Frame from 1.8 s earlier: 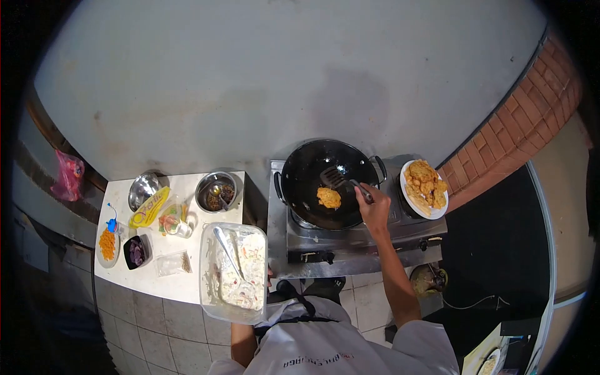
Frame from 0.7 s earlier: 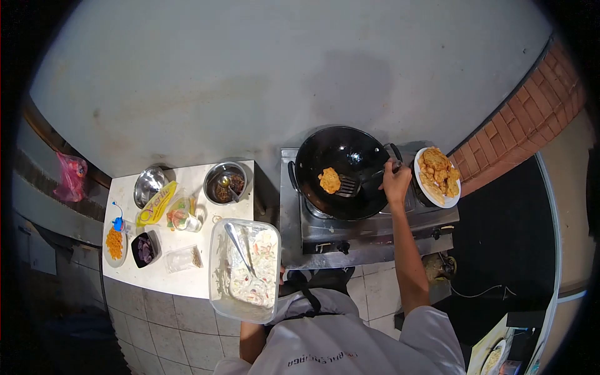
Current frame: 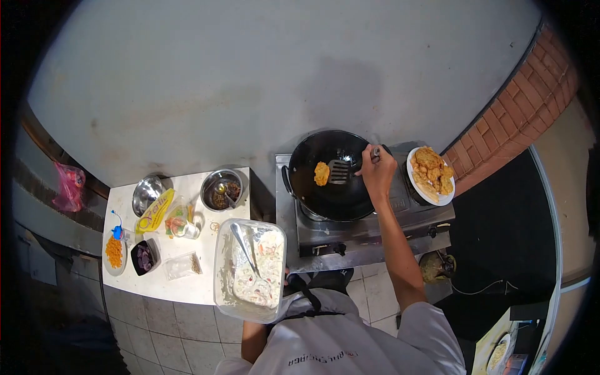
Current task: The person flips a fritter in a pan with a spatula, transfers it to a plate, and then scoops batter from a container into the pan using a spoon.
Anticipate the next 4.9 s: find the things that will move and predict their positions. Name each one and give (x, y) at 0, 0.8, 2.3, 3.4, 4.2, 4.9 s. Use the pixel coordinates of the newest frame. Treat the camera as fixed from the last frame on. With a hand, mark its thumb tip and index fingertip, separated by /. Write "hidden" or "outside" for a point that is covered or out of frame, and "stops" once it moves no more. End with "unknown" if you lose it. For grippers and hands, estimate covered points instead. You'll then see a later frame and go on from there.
slotted metal spatula: (356, 166) (364, 175) (359, 182) stops
golden fritter: (322, 173) (328, 185) stops
right hand: (367, 145)/(367, 159) (386, 159)/(382, 166) (377, 167)/(377, 173) (371, 162)/(370, 163) stops

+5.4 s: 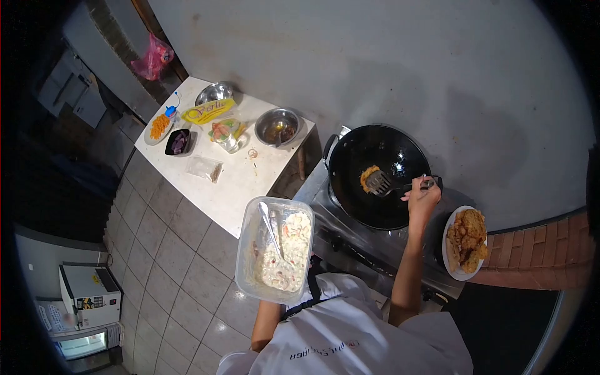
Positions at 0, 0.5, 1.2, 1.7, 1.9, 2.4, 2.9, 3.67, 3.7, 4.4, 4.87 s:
slotted metal spatula: (400, 187) (412, 185) (408, 190) (399, 180) (396, 173) (407, 190) (393, 193) (406, 196) (404, 196) (386, 179) (376, 198)
golden fritter: (370, 178) (370, 178) (370, 178) (369, 173) (360, 169) (368, 185) (368, 185) (368, 185) (368, 185) (354, 173) (353, 181)
clear plastic batter container: (275, 249) (278, 250) (278, 255) (276, 259) (273, 260) (269, 260) stops
metal spoon: (275, 238) (276, 237) (276, 243) (274, 247) (271, 248) stops
left hand: (250, 242)/(292, 232) (252, 244)/(294, 230) (254, 249)/(297, 235) (254, 249)/(296, 237) (250, 256)/(289, 240) stops
right hand: (417, 176)/(414, 181) (431, 181)/(427, 185) (424, 174)/(426, 184) (416, 166)/(418, 176) (410, 162)/(413, 172) (426, 183)/(421, 189) (413, 181)/(409, 191) (424, 178)/(423, 187) (422, 177)/(421, 186) (397, 170)/(399, 176) (387, 204)/(386, 203)

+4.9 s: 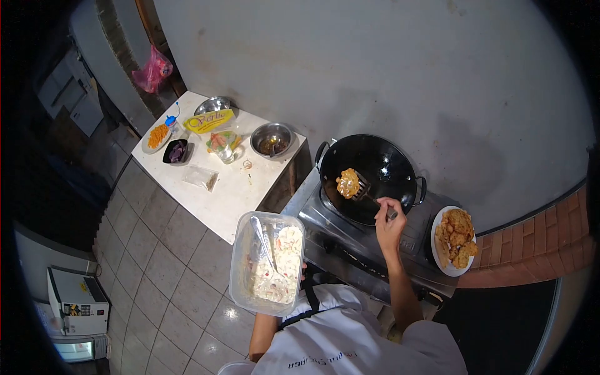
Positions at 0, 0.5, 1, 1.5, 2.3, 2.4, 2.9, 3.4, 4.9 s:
slotted metal spatula: (371, 198) (373, 205) (373, 209) (371, 213) (385, 207) (389, 206) (458, 215) (485, 240) (463, 208)
golden fritter: (348, 183) (351, 186) (350, 189) (350, 190) (355, 188) (361, 187) (425, 194) (464, 225) hidden
clear plastic batter container: (267, 262) (273, 261) (274, 259) (275, 262) (274, 260) (275, 260) (290, 253) (302, 250) (294, 261)
metal spoon: (266, 250) (273, 249) (274, 247) (276, 249) (274, 248) (276, 248) (293, 241) (305, 239) (296, 249)
left hand: (246, 258)/(285, 246) (252, 256)/(291, 244) (253, 252)/(294, 243) (256, 254)/(295, 245) (254, 254)/(293, 244) (256, 252)/(295, 243) (270, 241)/(313, 236) (285, 236)/(328, 238) (278, 251)/(317, 244)
right hand: (383, 202)/(381, 202) (381, 223)/(378, 219) (378, 232)/(375, 227) (377, 234)/(374, 230) (406, 215)/(399, 215) (412, 214)/(405, 214) (476, 230)/(468, 229) (495, 259)/(491, 256) (472, 227)/(468, 222)

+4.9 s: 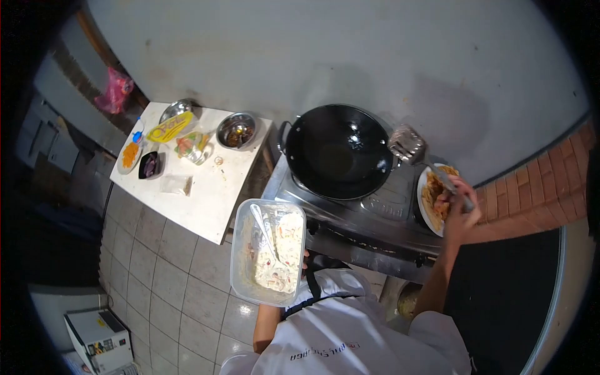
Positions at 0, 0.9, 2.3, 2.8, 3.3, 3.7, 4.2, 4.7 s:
slotted metal spatula: (432, 169) (367, 187) (384, 200) (383, 193) stops
clear plastic batter container: (268, 251) (253, 249) (201, 225) (187, 207) (207, 203) (207, 205) (181, 198) (167, 183)
metal spoon: (267, 239) (252, 237) (205, 212) (192, 196) (205, 189) (183, 180) (140, 191) (141, 139)
left hand: (250, 244)/(288, 231) (231, 243)/(269, 226) (189, 211)/(223, 215) (178, 195)/(211, 198) (183, 189)/(209, 183) (177, 193)/(198, 182) (153, 197)/(176, 184) (134, 187)/(157, 171)
right hand: (458, 188)/(453, 183) (391, 213)/(389, 200) (402, 230)/(406, 220) (405, 236)/(427, 220) (192, 182)/(185, 165) (190, 185)/(185, 174) (150, 188)/(148, 179) (156, 151)/(152, 134)

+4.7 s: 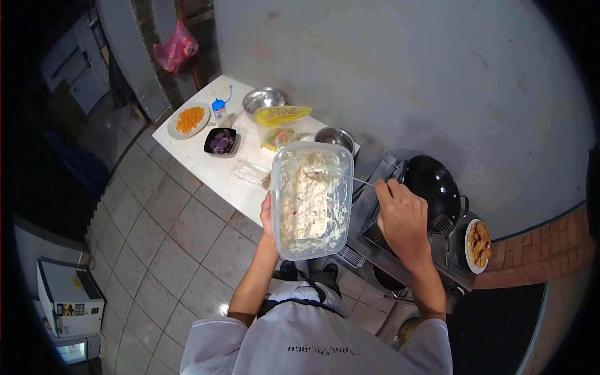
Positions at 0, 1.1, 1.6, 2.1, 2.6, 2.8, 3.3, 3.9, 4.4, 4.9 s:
clear plastic batter container: (312, 200) (322, 199) (322, 201) (326, 206) (317, 203) (323, 211) (319, 209) (314, 207) stops
metal spoon: (352, 179) (368, 212) (358, 221) (371, 194) (367, 213) (372, 195) (363, 219) (359, 243) stops
left hand: (265, 193)/(293, 181) (278, 188)/(309, 175) (284, 190)/(308, 174) (279, 191)/(311, 180) (277, 194)/(303, 179) (279, 198)/(311, 181) unknown
right hand: (383, 205)/(382, 189) (385, 248)/(385, 230) (386, 253)/(383, 237) (388, 231)/(385, 204) (384, 246)/(382, 224) (388, 221)/(386, 204) (388, 252)/(385, 236) (388, 269)/(382, 256) (378, 269)/(377, 257) (383, 270)/(380, 259)

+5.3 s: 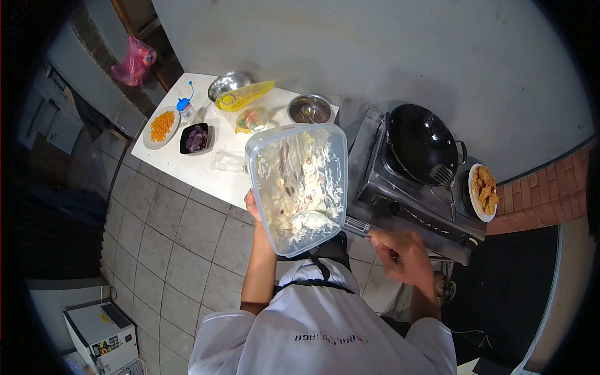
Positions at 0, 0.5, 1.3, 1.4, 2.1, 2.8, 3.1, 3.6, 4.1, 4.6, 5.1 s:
clear plastic batter container: (297, 188) (297, 189) (308, 191) (309, 192) (300, 192) (291, 193) (295, 198) (296, 196) (305, 193) (308, 187) (320, 179)
metal spoon: (342, 227) (349, 227) (352, 177) (353, 172) (347, 195) (325, 228) (324, 234) (335, 233) (345, 228) stops
left hand: (242, 186)/(276, 161) (239, 188)/(277, 163) (247, 186)/(286, 164) (249, 189)/(288, 165) unknown
right hand: (377, 248)/(371, 235) (384, 246)/(378, 234) (379, 215)/(375, 192) (378, 214)/(372, 187) (361, 234)/(360, 203) (359, 263)/(347, 239) (358, 257)/(347, 237) (369, 261)/(360, 242) (371, 261)/(366, 243) (360, 251)/(356, 245) (359, 234)/(350, 242)

